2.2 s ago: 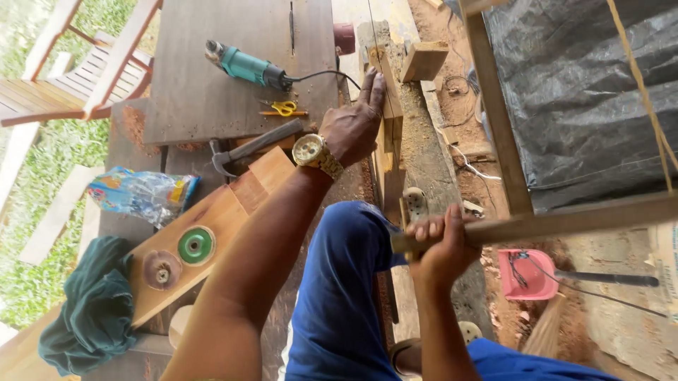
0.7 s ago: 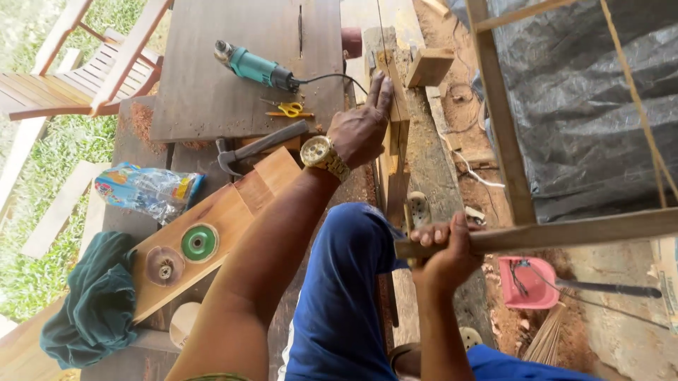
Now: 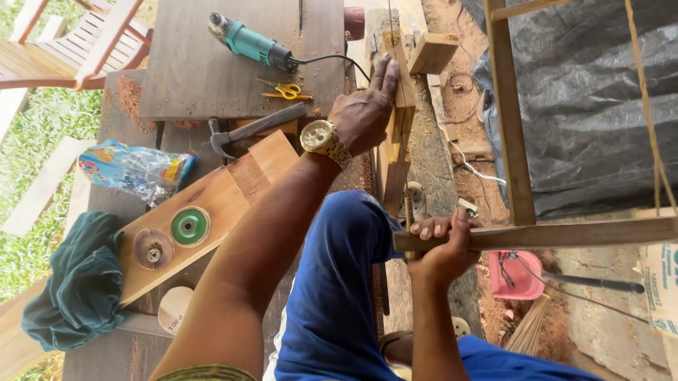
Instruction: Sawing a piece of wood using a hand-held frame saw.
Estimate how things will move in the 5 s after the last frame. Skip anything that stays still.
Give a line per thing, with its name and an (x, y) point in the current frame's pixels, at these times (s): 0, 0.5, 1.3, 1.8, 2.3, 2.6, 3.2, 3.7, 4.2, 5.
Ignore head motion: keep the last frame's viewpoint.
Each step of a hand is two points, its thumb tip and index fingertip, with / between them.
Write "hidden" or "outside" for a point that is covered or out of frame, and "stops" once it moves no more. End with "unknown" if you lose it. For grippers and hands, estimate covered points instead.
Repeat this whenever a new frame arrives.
wooden frame saw: (496, 17) (506, 93) (501, 60) (510, 134) (498, 8) (520, 148) (509, 102) (503, 5) (509, 105) (506, 65)
left hand: (369, 114)/(390, 56) (375, 112)/(390, 53) (366, 115)/(387, 53) (372, 124)/(389, 62) (373, 121)/(389, 58) (373, 121)/(390, 62) (370, 112)/(391, 63) (373, 120)/(393, 54) (377, 112)/(392, 56) (376, 102)/(390, 56)
right hand: (467, 215)/(456, 233) (469, 281)/(460, 293) (462, 252)/(452, 269) (475, 332)/(466, 346) (463, 223)/(455, 239) (479, 347)/(466, 359) (471, 309)/(464, 323) (465, 211)/(456, 227) (467, 287)/(458, 302) (465, 259)/(454, 280)

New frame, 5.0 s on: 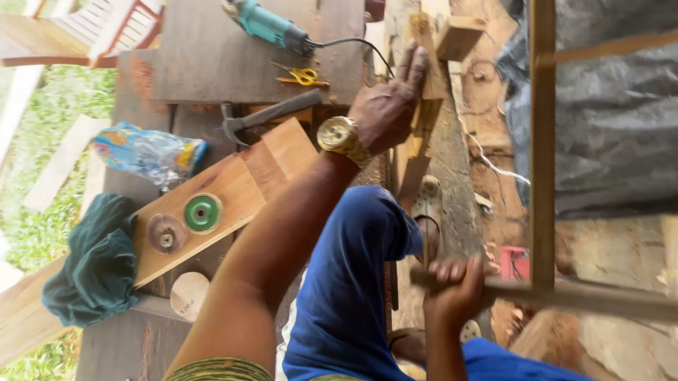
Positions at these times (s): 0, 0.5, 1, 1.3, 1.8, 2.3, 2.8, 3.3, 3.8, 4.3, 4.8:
wooden frame saw: (542, 60) (537, 36) (559, 131) (563, 147) (557, 260) (544, 11) (554, 33) (559, 43) (562, 48) (556, 47) (543, 50)
left hand: (398, 96)/(416, 47) (411, 112)/(424, 69) (400, 244)/(404, 231) (399, 247)/(396, 244) (424, 268)/(409, 262) (420, 266)/(421, 253) (413, 260)/(419, 244) (412, 256)/(415, 243) (446, 119)/(435, 71) (464, 125)/(429, 56) (452, 109)/(426, 46)
right hand: (482, 264)/(469, 285) (496, 234)/(490, 245) (498, 240)/(502, 249) (498, 242)/(504, 248) (531, 241)/(583, 234) (529, 254)/(585, 230) (492, 247)/(492, 251) (498, 254)/(491, 259) (514, 255)/(495, 267) (518, 257)/(498, 269) (516, 251)/(490, 270)

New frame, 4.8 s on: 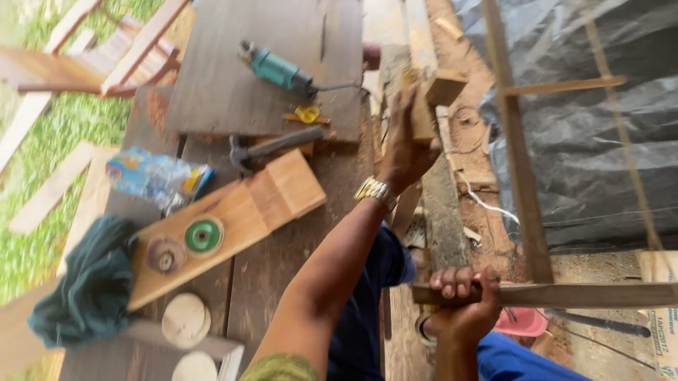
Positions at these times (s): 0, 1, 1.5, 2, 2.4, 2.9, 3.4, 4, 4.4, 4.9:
wooden frame saw: (507, 92) (545, 170) (527, 129) (509, 82) (504, 80) (505, 83) (509, 64) (502, 83) (511, 147) (496, 53)
left hand: (434, 139)/(411, 84) (453, 230)/(448, 186) (453, 187)/(444, 143) (437, 144)/(425, 99) (434, 138)/(419, 94) (436, 135)/(414, 96) (430, 125)/(411, 91) (426, 131)/(404, 88) stops
right hand: (494, 267)/(471, 285) outside (532, 337)/(508, 358) (499, 254)/(483, 269) (497, 241)/(482, 253) (495, 244)/(486, 253) (473, 249)/(521, 230) (470, 245)/(470, 255) (482, 352)/(490, 356) (465, 223)/(469, 232)

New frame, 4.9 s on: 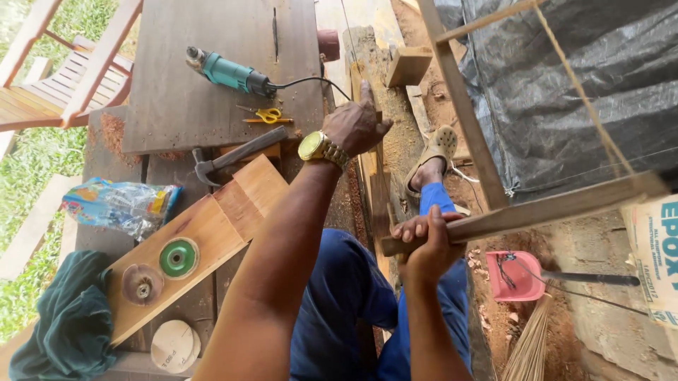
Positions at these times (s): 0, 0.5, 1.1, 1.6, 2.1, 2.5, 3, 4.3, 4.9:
wooden frame saw: (440, 39) (474, 117) (458, 85) (437, 40) (481, 146) (435, 25) (474, 125) (462, 98) (442, 42)
left hand: (390, 123)/(359, 82) (400, 128)/(361, 83) (403, 127)/(365, 86) (398, 121)/(361, 82) (401, 127)/(364, 85) (398, 122)/(370, 103) (395, 125)/(364, 86) (392, 128)/(363, 90) (395, 126)/(362, 83)
right hand: (437, 214)/(441, 224) (483, 338)/(489, 338) (456, 274)/(465, 276) (434, 206)/(438, 215) (483, 351)/(477, 363) (438, 190)/(443, 200) (464, 309)/(458, 325) (460, 299)/(466, 307) (442, 215)/(448, 223)

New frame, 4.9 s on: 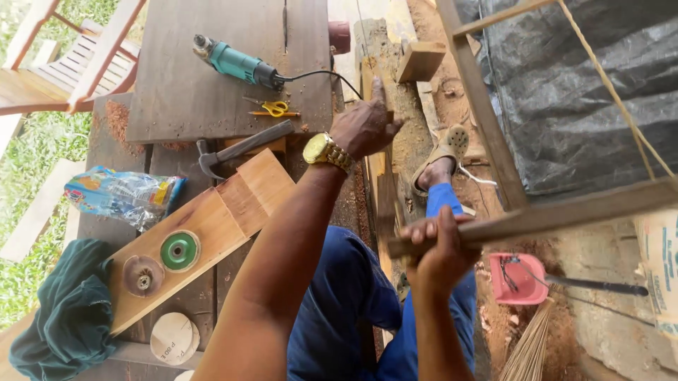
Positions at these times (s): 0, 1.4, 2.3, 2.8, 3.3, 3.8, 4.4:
wooden frame saw: (457, 33) (445, 10) (450, 36) (463, 56) (489, 136) (454, 32) (448, 19)
right hand: (449, 215)/(456, 223) (441, 191)/(443, 201) (447, 221)/(453, 229) (450, 241)/(450, 252) (478, 346)/(480, 349) (447, 218)/(450, 226) (440, 196)/(445, 202)

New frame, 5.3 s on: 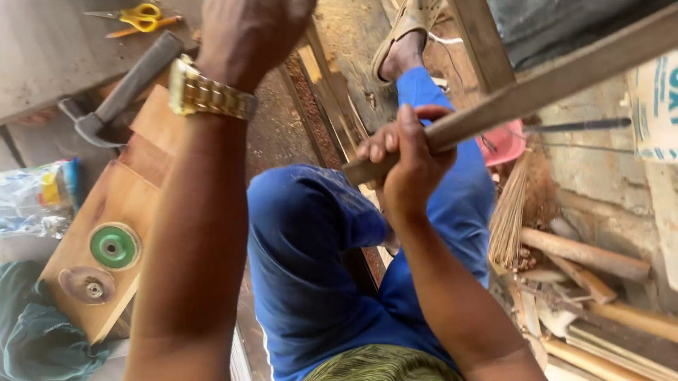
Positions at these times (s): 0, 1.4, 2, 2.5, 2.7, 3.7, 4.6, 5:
wooden frame saw: (477, 32) (508, 69) outside outside outside outside outside outside
left hand: (329, 39)/(308, 35) (338, 55)/(322, 59) outside outside outside (317, 13)/outside outside (326, 4)/outside
right hand: (411, 112)/(420, 115) (417, 138)/(414, 120) (398, 141)/(435, 97) (407, 162)/(429, 115) (409, 155)/(416, 149) (423, 104)/(410, 135) (442, 143)/(429, 172) (476, 251)/(464, 265)

